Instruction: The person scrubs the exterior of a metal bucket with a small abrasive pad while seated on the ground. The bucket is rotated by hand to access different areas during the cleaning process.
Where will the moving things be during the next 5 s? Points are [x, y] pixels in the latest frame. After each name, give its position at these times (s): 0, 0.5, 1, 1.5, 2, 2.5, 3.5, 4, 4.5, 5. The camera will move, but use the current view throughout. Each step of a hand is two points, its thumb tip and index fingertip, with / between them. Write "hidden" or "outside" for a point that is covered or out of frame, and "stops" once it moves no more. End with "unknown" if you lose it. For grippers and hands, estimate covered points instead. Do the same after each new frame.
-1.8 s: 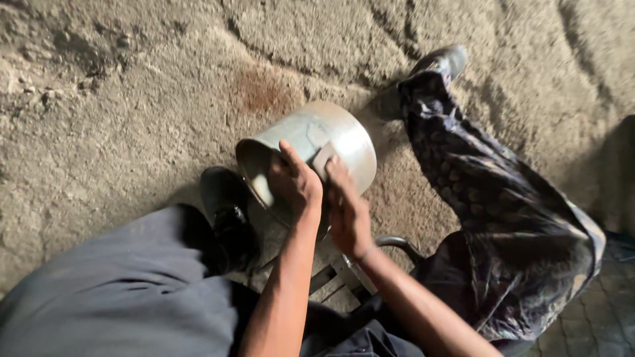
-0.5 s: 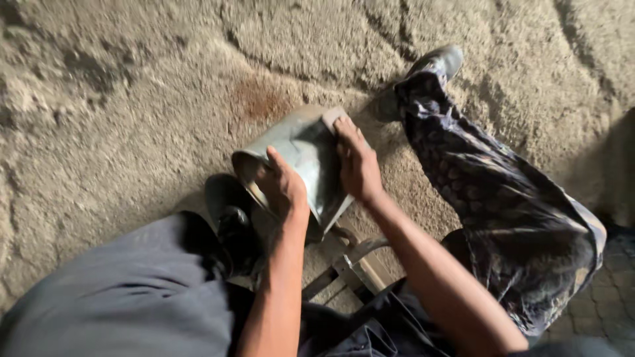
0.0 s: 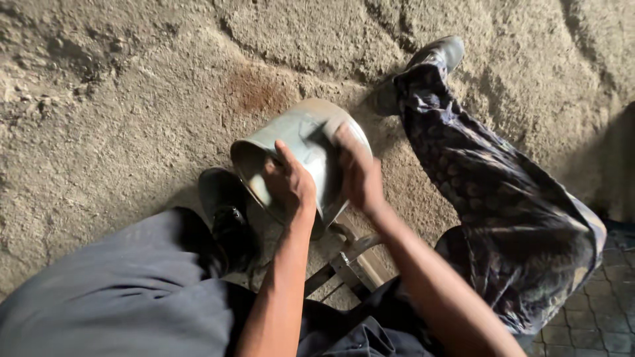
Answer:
silver metal bucket: [302, 162] [301, 162] [303, 162] [302, 163] [303, 165] [306, 164] [309, 169] [302, 172] [312, 176] [310, 177]
small brown abrasive pad: [337, 129] [310, 151] [311, 150] [308, 158] [315, 155] [313, 148] [339, 146] [325, 125] [332, 113] [325, 111]
left hand: [279, 143]/[289, 161] [273, 145]/[282, 162] [273, 147]/[287, 158] [268, 147]/[284, 159] [275, 145]/[291, 159] [285, 142]/[298, 156] [302, 154]/[307, 170] [291, 159]/[286, 169] [313, 160]/[313, 178] [308, 161]/[308, 177]
right hand: [347, 153]/[339, 134] [323, 184]/[316, 158] [326, 174]/[322, 152] [320, 194]/[312, 170] [324, 188]/[316, 163] [328, 178]/[319, 155] [347, 173]/[346, 145] [337, 149]/[329, 126] [345, 131]/[336, 112] [339, 130]/[331, 112]

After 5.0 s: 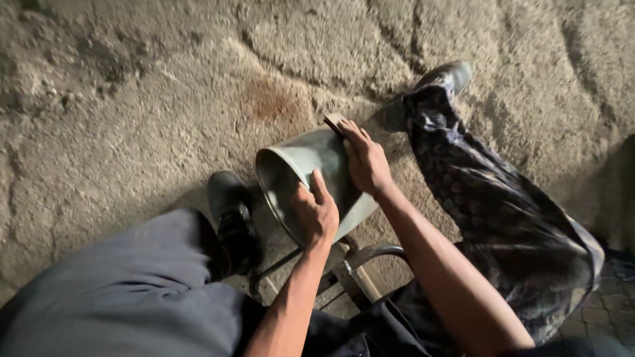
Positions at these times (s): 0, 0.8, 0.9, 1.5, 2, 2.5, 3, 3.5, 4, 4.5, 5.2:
small brown abrasive pad: [336, 124] [343, 165] [346, 169] [343, 152] [344, 172] [324, 165] [334, 168] [340, 162] [339, 149] [337, 141] [344, 186]
left hand: [317, 170]/[315, 185] [311, 168]/[311, 182] [314, 171]/[311, 184] [318, 165]/[316, 183] [317, 173]/[323, 188] [300, 163]/[303, 180] [310, 164]/[316, 174] [311, 166]/[316, 183] [312, 163]/[324, 185] [300, 166]/[316, 185] [310, 167]/[324, 179]
right hand: [348, 143]/[342, 125] [350, 189]/[343, 168] [353, 197]/[348, 174] [354, 177]/[347, 156] [358, 197]/[352, 179] [334, 193]/[332, 170] [344, 196]/[338, 176] [349, 189]/[342, 169] [349, 177]/[345, 155] [349, 166]/[343, 144] [338, 224]/[337, 188]

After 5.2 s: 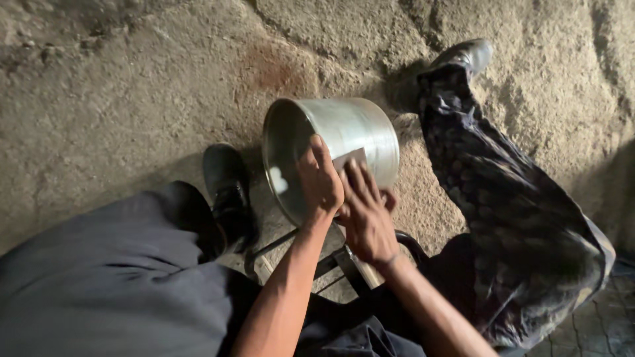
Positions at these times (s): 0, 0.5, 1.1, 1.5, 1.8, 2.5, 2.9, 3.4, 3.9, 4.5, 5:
small brown abrasive pad: [350, 165] [342, 170] [345, 144] [340, 158] [313, 104] [326, 125] [314, 103] [317, 105] [303, 108] [306, 105] [327, 116]
left hand: [316, 142]/[329, 156] [298, 146]/[321, 155] [318, 141]/[331, 150] [302, 135]/[316, 135] [316, 143]/[328, 142] [296, 132]/[318, 128] [318, 141]/[331, 136] [310, 137]/[322, 136] [291, 135]/[310, 127] [305, 136]/[318, 121] [271, 133]/[285, 130]
right hand: [342, 204]/[343, 167] [330, 208]/[330, 171] [342, 183]/[342, 146] [336, 197]/[334, 163] [322, 120]/[313, 102] [330, 157]/[324, 128] [323, 122]/[313, 103] [322, 121]/[312, 100] [309, 124]/[300, 105] [310, 122]/[302, 102] [320, 141]/[316, 114]

